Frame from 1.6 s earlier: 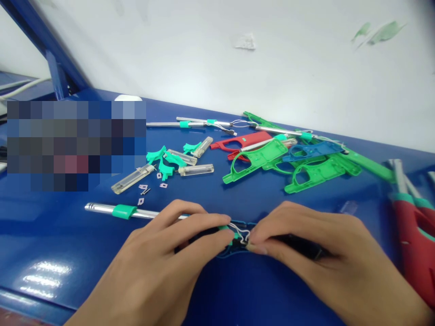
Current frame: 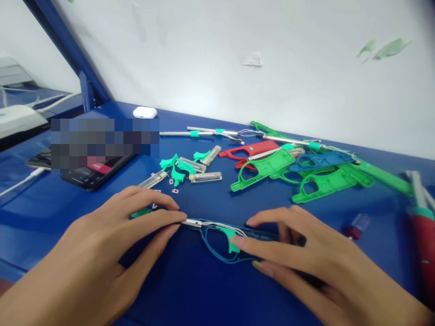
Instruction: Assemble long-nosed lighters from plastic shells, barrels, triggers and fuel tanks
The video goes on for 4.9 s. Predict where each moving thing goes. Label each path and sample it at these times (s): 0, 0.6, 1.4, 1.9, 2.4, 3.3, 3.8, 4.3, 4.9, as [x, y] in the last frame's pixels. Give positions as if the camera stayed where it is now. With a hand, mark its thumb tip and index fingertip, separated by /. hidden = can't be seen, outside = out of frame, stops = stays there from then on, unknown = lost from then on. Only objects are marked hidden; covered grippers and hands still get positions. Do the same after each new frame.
left hand: [167, 221]/[187, 221] [168, 214]/[180, 227] unknown
right hand: [256, 260]/[230, 238] [263, 261]/[227, 243] [259, 264]/[236, 237] [255, 264]/[248, 223] [257, 255]/[257, 242] [253, 249]/[253, 234] [281, 227]/[276, 223] [275, 217]/[266, 204] [212, 181]/[210, 169]

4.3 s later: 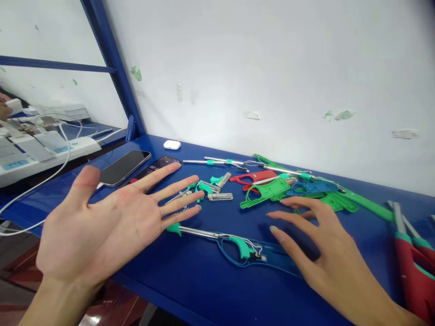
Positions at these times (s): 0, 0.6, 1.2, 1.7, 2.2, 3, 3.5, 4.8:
clear fuel tank: [224, 180] [224, 180] [226, 181] [229, 174] hidden hidden hidden [223, 193]
left hand: [105, 159]/[172, 163] [90, 152]/[162, 151] [91, 154]/[158, 151] [86, 155]/[173, 153] [46, 152]/[164, 142] outside/[138, 131] [34, 149]/[166, 144] [188, 193]/[192, 179]
right hand: [276, 228]/[268, 218] [227, 199]/[225, 189] [221, 189]/[217, 177] [222, 187]/[220, 172] [211, 206]/[210, 188] [196, 213]/[196, 197] [207, 192]/[211, 182] [204, 200]/[204, 189]

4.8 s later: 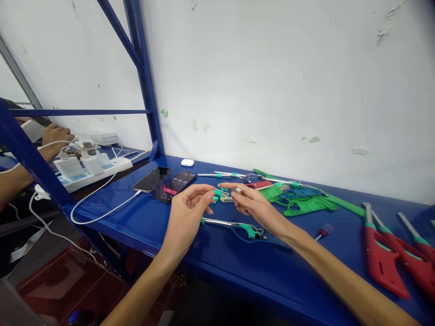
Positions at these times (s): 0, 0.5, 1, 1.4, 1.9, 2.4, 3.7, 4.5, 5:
blue lighter shell with metal barrel and teal trigger: [247, 231] [247, 231] [247, 231] [247, 231] [247, 231] [247, 231] [247, 231] [247, 231] [258, 234]
clear fuel tank: [235, 191] [230, 194] [227, 199] [227, 203] [226, 208] [227, 213] [284, 209] [289, 236] [289, 240]
left hand: [214, 188]/[213, 182] [220, 191]/[218, 187] [221, 196]/[217, 190] [221, 196]/[216, 190] [223, 202]/[218, 194] [231, 215]/[228, 201] [240, 209]/[244, 212] [250, 223]/[256, 232] [244, 220]/[250, 224]
right hand: [223, 194]/[221, 190] [218, 203]/[218, 194] [216, 206]/[217, 198] [218, 209]/[219, 200] [219, 215]/[219, 204] [219, 221]/[217, 211] [272, 208]/[273, 212] [275, 234]/[280, 243] [278, 236]/[282, 248]

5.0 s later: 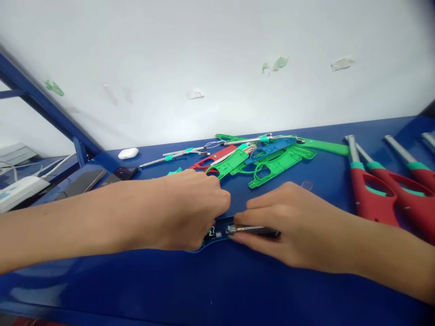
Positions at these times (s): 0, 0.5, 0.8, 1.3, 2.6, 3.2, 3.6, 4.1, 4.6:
blue lighter shell with metal barrel and teal trigger: [207, 238] [205, 237] [199, 241] [196, 234] stops
clear fuel tank: [251, 230] [252, 230] [252, 230] [250, 229] [227, 205] [238, 206] [234, 204] [233, 203] [227, 205]
left hand: [192, 219]/[189, 233] [196, 218]/[191, 228] [193, 219]/[190, 229] [205, 208]/[216, 230] [203, 212]/[208, 222] [204, 214]/[211, 222] [205, 215]/[211, 223] [206, 215]/[213, 223] [201, 211]/[209, 204]
right hand: [236, 231]/[244, 243] [235, 230]/[250, 242] [235, 230]/[252, 244] [239, 227]/[249, 244] [224, 191]/[224, 216] [218, 207]/[230, 221] [223, 200]/[223, 212] [222, 203]/[219, 213] [217, 208]/[214, 213]

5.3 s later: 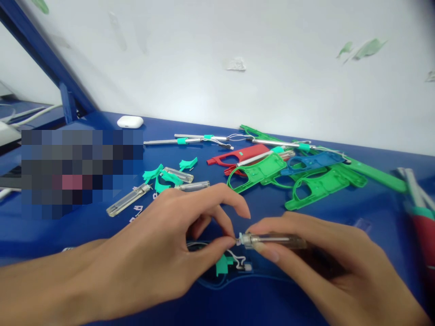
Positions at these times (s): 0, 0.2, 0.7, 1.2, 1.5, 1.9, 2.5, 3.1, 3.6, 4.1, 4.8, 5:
blue lighter shell with metal barrel and teal trigger: [222, 265] [222, 265] [222, 265] [222, 265] [222, 265] [222, 265] [222, 265] [232, 259] [221, 253] [221, 252] [222, 251] [231, 261]
clear fuel tank: [273, 241] [274, 242] [272, 243] [277, 240] [277, 241] [272, 241] [271, 243] [268, 245] [269, 249] stops
left hand: [223, 231]/[247, 224] [224, 229]/[246, 224] [226, 234]/[251, 234] [224, 230]/[247, 214] [223, 231]/[245, 209] [219, 229]/[227, 197] [210, 232]/[227, 232] [234, 249]/[244, 241] [205, 247]/[235, 262] [204, 253]/[228, 268] [205, 247]/[228, 268] [211, 243]/[219, 270]
right hand: [237, 227]/[234, 217] [254, 239]/[244, 243] [258, 242]/[248, 248] [260, 236]/[248, 238] [261, 234]/[250, 238] [259, 237]/[244, 237] [262, 239]/[247, 244] [266, 242]/[250, 244] [260, 249]/[253, 245] [261, 245]/[257, 253] [264, 241]/[254, 248] [269, 238]/[256, 238]

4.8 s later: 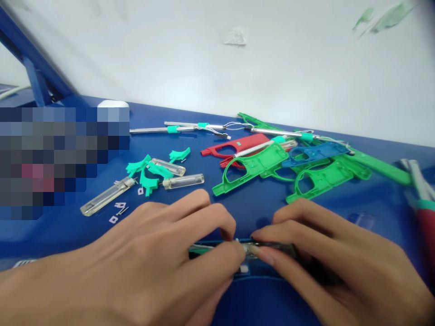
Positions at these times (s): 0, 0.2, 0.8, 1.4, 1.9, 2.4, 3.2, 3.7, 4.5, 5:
blue lighter shell with metal barrel and teal trigger: [216, 253] [226, 265] [205, 266] [205, 266] [205, 266] [205, 266] [205, 266] [205, 266] [205, 266] [211, 269]
red lighter shell half: [239, 145] [239, 145] [239, 145] [239, 145] [236, 146] [230, 149] [228, 147] [225, 140] [263, 235] [252, 274]
left hand: [197, 249]/[222, 272] [203, 246]/[212, 277] [192, 164]/[200, 175] [202, 177]/[225, 151] [195, 167]/[205, 167] [194, 169]/[196, 170] [187, 153]/[205, 139] [181, 143]/[207, 139] [174, 197]/[182, 219] [216, 258]/[218, 216]
right hand: [264, 242]/[252, 248] [269, 238]/[254, 238] [289, 213]/[272, 208] [273, 215]/[249, 193] [307, 227]/[277, 225] [302, 227]/[274, 225] [298, 232]/[271, 227] [278, 250]/[244, 249] [293, 245]/[270, 209] [273, 271]/[256, 247]

